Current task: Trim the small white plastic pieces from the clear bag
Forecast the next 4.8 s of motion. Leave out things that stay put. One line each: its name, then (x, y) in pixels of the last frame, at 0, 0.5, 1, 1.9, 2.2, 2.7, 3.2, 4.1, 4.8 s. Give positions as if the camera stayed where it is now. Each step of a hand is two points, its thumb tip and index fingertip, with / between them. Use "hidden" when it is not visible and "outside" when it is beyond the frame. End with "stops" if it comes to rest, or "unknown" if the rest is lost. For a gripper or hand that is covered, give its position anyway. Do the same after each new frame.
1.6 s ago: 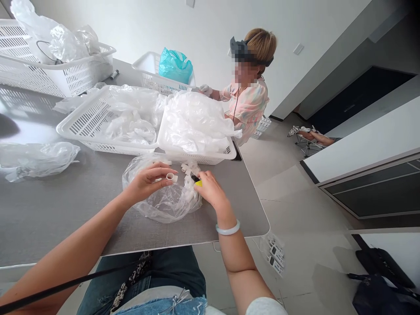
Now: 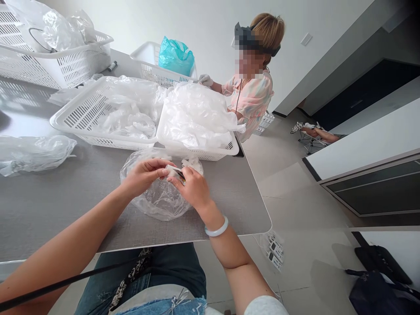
right hand: (164, 179)/(179, 181) (166, 176)/(179, 181) (165, 178)/(177, 184) (171, 173)/(182, 181) stops

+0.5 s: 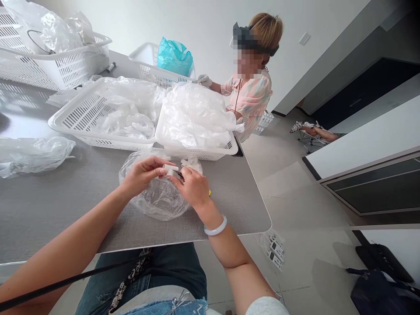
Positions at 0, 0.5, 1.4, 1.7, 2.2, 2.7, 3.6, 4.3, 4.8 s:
right hand: (165, 176)/(179, 181) (164, 178)/(176, 185) (170, 173)/(182, 181) (171, 172)/(182, 182) (170, 173)/(182, 181) (172, 174)/(181, 182) (170, 174)/(182, 181) (172, 172)/(183, 181) (173, 171)/(183, 182)

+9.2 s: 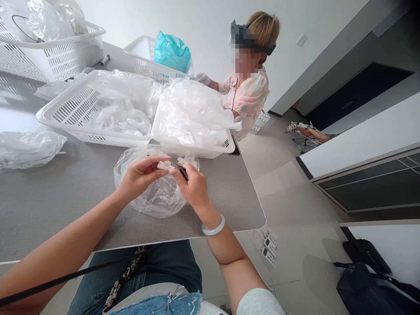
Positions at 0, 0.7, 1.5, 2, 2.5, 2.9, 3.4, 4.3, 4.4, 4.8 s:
left hand: (169, 172)/(169, 162) (170, 171)/(171, 163) (169, 171)/(172, 167) (168, 170)/(170, 165) (170, 168)/(174, 165) (169, 167)/(174, 167) (169, 167)/(174, 169) (168, 166)/(172, 171) (169, 166)/(171, 172) (169, 167)/(169, 173)

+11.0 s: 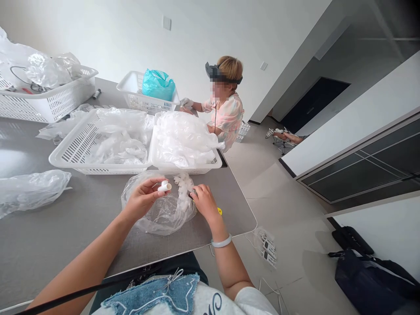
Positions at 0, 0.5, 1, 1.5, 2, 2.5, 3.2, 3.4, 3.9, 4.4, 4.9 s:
left hand: (164, 192)/(166, 182) (160, 190)/(166, 182) (165, 189)/(164, 182) (160, 180)/(160, 183) (159, 180)/(163, 186) (164, 184)/(166, 183) (162, 191)/(163, 190) (165, 190)/(165, 190) (161, 184)/(162, 183) stops
right hand: (192, 193)/(190, 192) (170, 193)/(163, 187) (175, 181)/(171, 181) (165, 188)/(162, 178) (167, 185)/(166, 186) (168, 182)/(167, 189) (167, 190)/(156, 190) (170, 189)/(159, 191) (170, 186)/(166, 185) (169, 189)/(163, 188) (173, 185)/(168, 186)

